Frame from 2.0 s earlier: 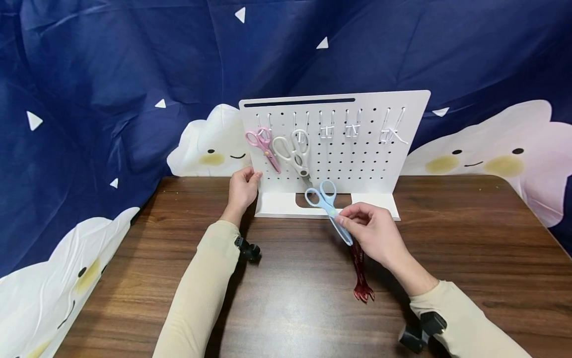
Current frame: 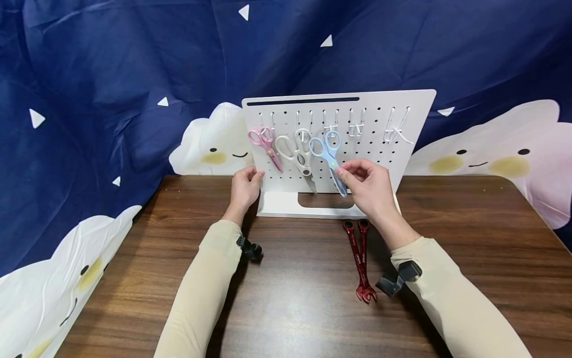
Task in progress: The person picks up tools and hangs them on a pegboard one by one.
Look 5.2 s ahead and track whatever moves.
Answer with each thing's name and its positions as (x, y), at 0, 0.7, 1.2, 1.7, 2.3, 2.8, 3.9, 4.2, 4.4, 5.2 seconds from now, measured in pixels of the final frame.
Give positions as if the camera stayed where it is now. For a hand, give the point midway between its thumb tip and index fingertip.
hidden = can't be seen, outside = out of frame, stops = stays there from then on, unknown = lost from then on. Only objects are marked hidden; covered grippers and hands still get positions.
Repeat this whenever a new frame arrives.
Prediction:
light blue scissors: (332, 162) (334, 155) (332, 151) (330, 150) stops
right hand: (344, 169) (347, 162) (344, 159) (344, 159) (348, 161) (358, 172) (367, 207) (370, 213) (370, 218) (365, 244)

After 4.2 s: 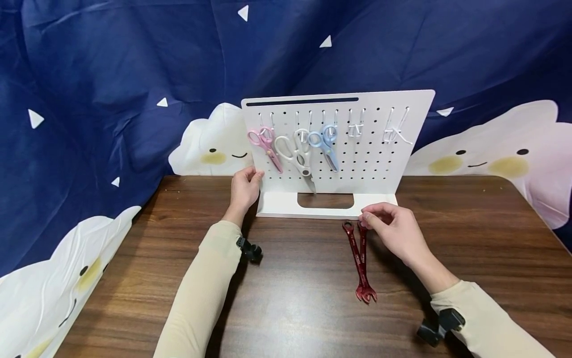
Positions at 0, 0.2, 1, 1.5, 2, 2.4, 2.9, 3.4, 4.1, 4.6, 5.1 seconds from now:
red combination wrench: (357, 261) (357, 261) (357, 261) (357, 261) (357, 260) (361, 260) (361, 262) (363, 261) (364, 256) (366, 246) (370, 231)
right hand: (369, 213) (370, 219) (365, 244) (362, 248) (358, 250) (360, 252) (359, 251) (362, 251) (361, 246) (364, 234) (369, 220)

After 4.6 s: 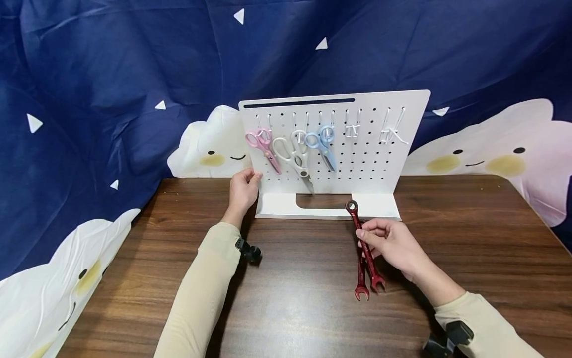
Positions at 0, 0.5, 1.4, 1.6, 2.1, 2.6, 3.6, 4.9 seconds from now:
red combination wrench: (365, 246) (368, 231) (364, 201) (363, 196) (363, 186) (361, 180) (357, 172) (350, 160)
right hand: (363, 234) (367, 220) (367, 192) (365, 187) (365, 175) (364, 168) (359, 163) (354, 155)

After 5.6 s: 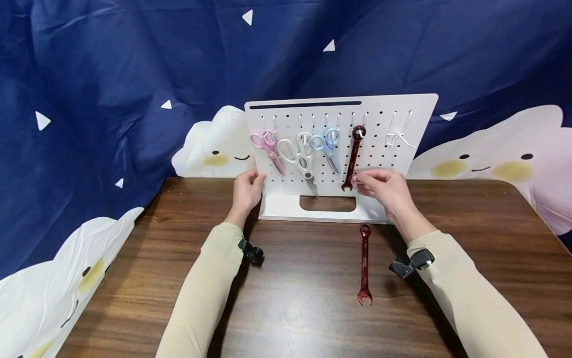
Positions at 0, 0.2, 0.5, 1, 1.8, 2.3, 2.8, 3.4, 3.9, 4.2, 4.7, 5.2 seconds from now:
red combination wrench: (365, 264) (365, 264) (365, 264) (365, 264) (365, 264) (365, 264) (365, 263) (373, 264) (376, 267) (377, 263) (380, 257) (383, 250)
right hand: (363, 175) (365, 183) (368, 194) (369, 224) (372, 250) (371, 252) (371, 252) (373, 253) (373, 255) (373, 251) (377, 246) (381, 238)

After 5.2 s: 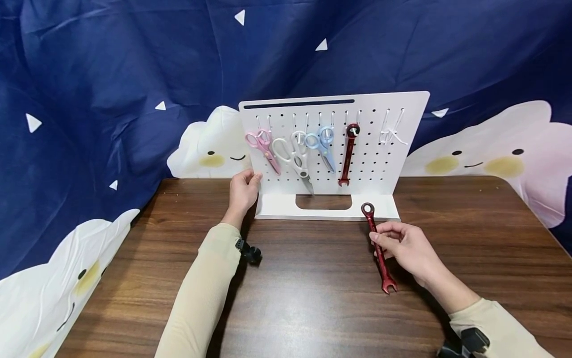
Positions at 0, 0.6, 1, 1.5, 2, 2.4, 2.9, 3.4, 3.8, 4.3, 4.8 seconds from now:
red combination wrench: (378, 247) (385, 233) (393, 222) (401, 208) (406, 194) (405, 191) (402, 190) (399, 188) (397, 184) (391, 176) (387, 169)
right hand: (376, 235) (385, 220) (395, 211) (403, 197) (409, 184) (408, 179) (405, 178) (402, 177) (401, 172) (396, 165) (391, 159)

